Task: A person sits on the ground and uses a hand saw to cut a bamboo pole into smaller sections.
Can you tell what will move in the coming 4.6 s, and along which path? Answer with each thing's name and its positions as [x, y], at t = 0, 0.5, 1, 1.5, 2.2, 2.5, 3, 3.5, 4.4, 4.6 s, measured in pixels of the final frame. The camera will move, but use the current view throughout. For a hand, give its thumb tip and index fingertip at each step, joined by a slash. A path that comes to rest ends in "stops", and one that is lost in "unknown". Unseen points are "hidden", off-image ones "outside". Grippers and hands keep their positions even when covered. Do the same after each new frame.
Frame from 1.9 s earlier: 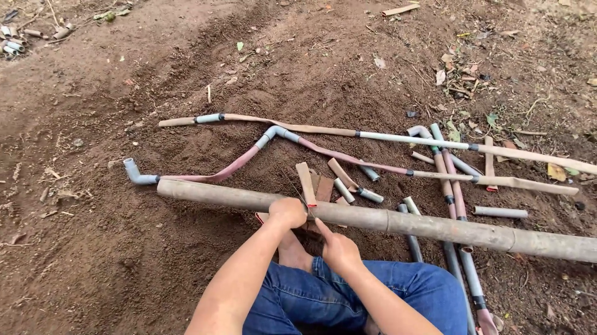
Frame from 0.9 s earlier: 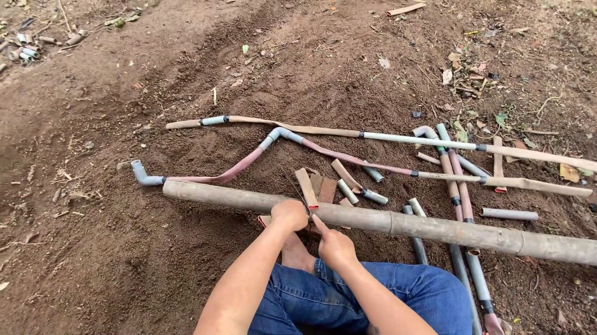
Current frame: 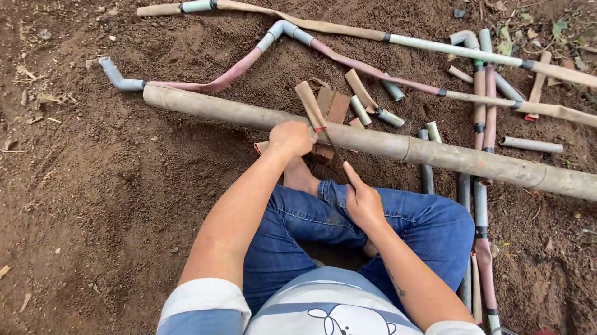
hand saw with black handle: [336, 154] [334, 146] [335, 156] [339, 156] [342, 160] [338, 167] [340, 169] [344, 168] [338, 163] [336, 161]
longer flat tan hose piece: [266, 147] [282, 138] [314, 150] [327, 136] [330, 132] [348, 130] [332, 122] [327, 136] [332, 129] [324, 124]
left hand: [313, 142]/[299, 137] [314, 137]/[308, 137] [319, 161]/[305, 148] [338, 164]/[326, 134] [339, 139]/[334, 136] [351, 137]/[344, 133] [342, 125]/[334, 127] [331, 151]/[326, 135] [331, 150]/[323, 132] [330, 145]/[320, 138]
right hand: [352, 187]/[346, 164] [351, 182]/[345, 157] [352, 192]/[347, 170] [347, 197]/[348, 169] [349, 200]/[351, 172] [344, 195]/[344, 169] [353, 212]/[352, 184] [357, 210]/[356, 182] [356, 201]/[350, 171] [352, 202]/[348, 172]

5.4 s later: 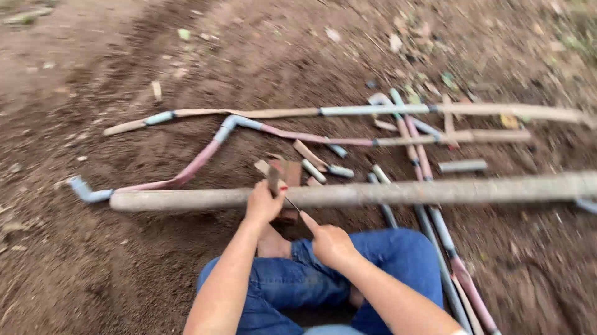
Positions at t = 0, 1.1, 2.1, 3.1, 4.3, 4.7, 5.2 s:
hand saw with black handle: [293, 205] [282, 201] [276, 190] [278, 202] [274, 197] [280, 200] [279, 200]
longer flat tan hose piece: [274, 181] [244, 189] [263, 197] [265, 199] [267, 199] [270, 207] [270, 209]
left hand: [283, 193]/[271, 188] [267, 194]/[260, 184] [271, 198]/[269, 190] [274, 199]/[266, 193] [277, 201]/[269, 194] [282, 207]/[275, 199] [282, 209]/[276, 202]
right hand: [321, 237]/[306, 214] [305, 234]/[290, 206] [311, 229]/[299, 209] [310, 227]/[293, 208] [313, 228]/[296, 210] [317, 232]/[300, 213] [307, 227]/[293, 208]

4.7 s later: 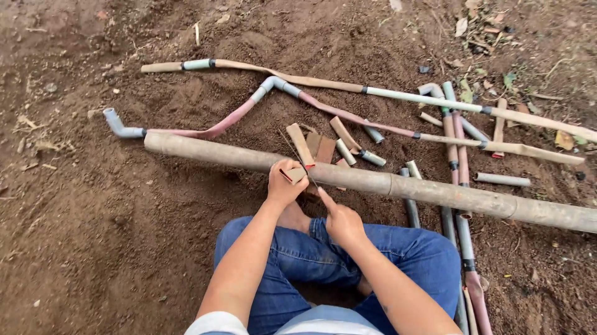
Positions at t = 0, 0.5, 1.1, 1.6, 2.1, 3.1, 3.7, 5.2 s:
longer flat tan hose piece: [294, 175] [294, 177] [295, 179] [294, 179] [296, 179] [293, 166] [290, 166] [286, 165]
left hand: [306, 178]/[301, 169] [305, 181]/[301, 172] [306, 183]/[301, 177] [306, 183]/[302, 174] [307, 183]/[302, 174] [303, 168]/[297, 159] [301, 168]/[295, 160] [298, 168]/[291, 161]
right hand: [334, 212]/[323, 190] [326, 204]/[316, 183] [331, 212]/[320, 190] [327, 202]/[317, 182] [325, 200]/[315, 180] [329, 206]/[321, 185] [330, 204]/[321, 183] [317, 189]/[307, 167]

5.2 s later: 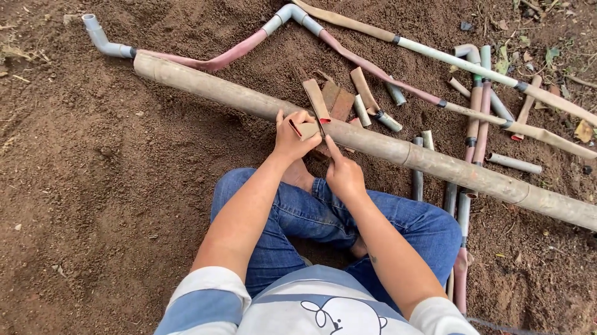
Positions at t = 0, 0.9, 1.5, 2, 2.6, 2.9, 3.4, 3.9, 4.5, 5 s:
hand saw with black handle: [321, 130] [325, 141] [324, 142] [330, 153] [342, 142] [341, 141] [352, 139] stops
longer flat tan hose piece: [305, 129] [306, 130] [304, 133] [307, 136] [296, 131] [296, 127] [261, 101] [247, 95] [271, 102] [273, 101]
long gray pipe with pale elbow: [450, 203] [450, 203] [450, 203] [450, 203] [450, 203] [450, 203] [450, 203] [450, 203] [450, 251] [450, 257]
left hand: [318, 135]/[312, 126] [318, 135]/[311, 125] [315, 137]/[308, 127] [320, 141]/[314, 134] [315, 134]/[309, 131] [314, 134]/[306, 124] [292, 108]/[287, 103] [278, 90]/[272, 91] [280, 104]/[279, 101] [280, 101]/[279, 100]
right hand: [334, 161]/[329, 136] [342, 187]/[337, 163] [341, 184]/[338, 161] [341, 207]/[344, 181] [343, 196]/[354, 169] [341, 193]/[353, 167] [449, 258]/[471, 241] [443, 332]/[454, 326] [411, 308]/[411, 310] [405, 313]/[412, 312]

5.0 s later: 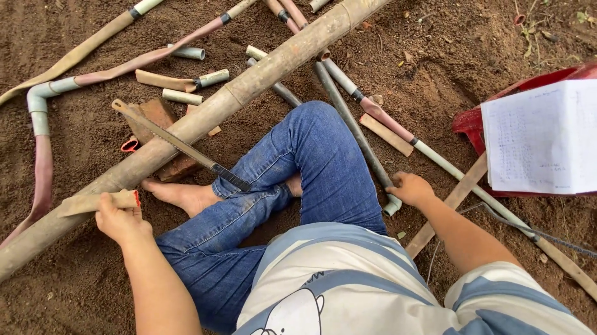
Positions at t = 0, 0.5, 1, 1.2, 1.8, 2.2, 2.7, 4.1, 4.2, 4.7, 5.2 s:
longer flat tan hose piece: [101, 202] [97, 209] [88, 217] [90, 215] [85, 210] [88, 203] [93, 207] [110, 216] [111, 216] [121, 215] [121, 231]
long gray pipe with pale elbow: [356, 133] [336, 108] [339, 97] stops
dark gray pipe with green tip: [287, 95] [287, 95] [297, 106] [324, 98] [371, 91] [392, 89] [401, 93] [387, 125] [386, 125] [387, 135] [357, 100]
left hand: [103, 197]/[107, 192] [105, 199]/[104, 202] [105, 208]/[106, 208] [105, 205]/[107, 205] [106, 204]/[105, 200] [114, 202]/[104, 200] [120, 201]/[131, 185] [122, 205]/[112, 194] [125, 206]/[112, 196] [109, 197]/[116, 196] [131, 203]/[135, 202]
right hand: [389, 191]/[395, 183] [329, 126]/[329, 124] [328, 122]/[331, 124] [355, 116]/[358, 120] [416, 109]/[406, 121] [423, 104]/[425, 95] [411, 77]/[419, 73] [373, 127]/[384, 119] [371, 130]/[382, 121] [376, 135]/[386, 126] [351, 105]/[363, 100]

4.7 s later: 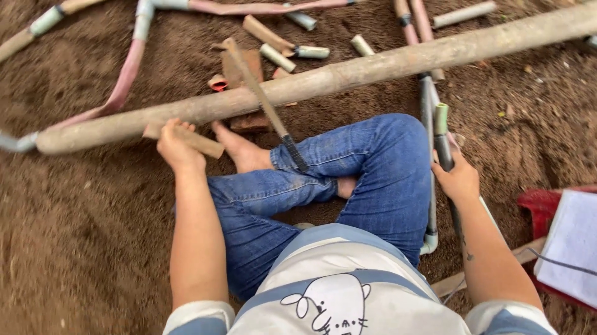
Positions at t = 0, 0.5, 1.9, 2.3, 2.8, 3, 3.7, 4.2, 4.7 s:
longer flat tan hose piece: [184, 139] [178, 153] [215, 151] [215, 151] [215, 151] [215, 151] [215, 151] hidden hidden
dark gray pipe with green tip: [448, 167] [439, 121] [414, 140] [408, 145] [418, 145] [419, 143] [420, 141] [418, 137] [418, 136]
left hand: [172, 118]/[176, 120] [188, 132]/[192, 133] [189, 90]/[175, 83] [216, 62]/[214, 56] [225, 36]/[228, 19] [227, 54]/[219, 28] [239, 54]/[231, 25] [245, 53]/[241, 20] [261, 48]/[253, 38]
right hand: [435, 163]/[447, 159] [426, 125]/[441, 125] [403, 145]/[415, 137] [403, 150]/[407, 140] [408, 144]/[411, 134] [409, 143]/[411, 132] [411, 140]/[412, 130] stops

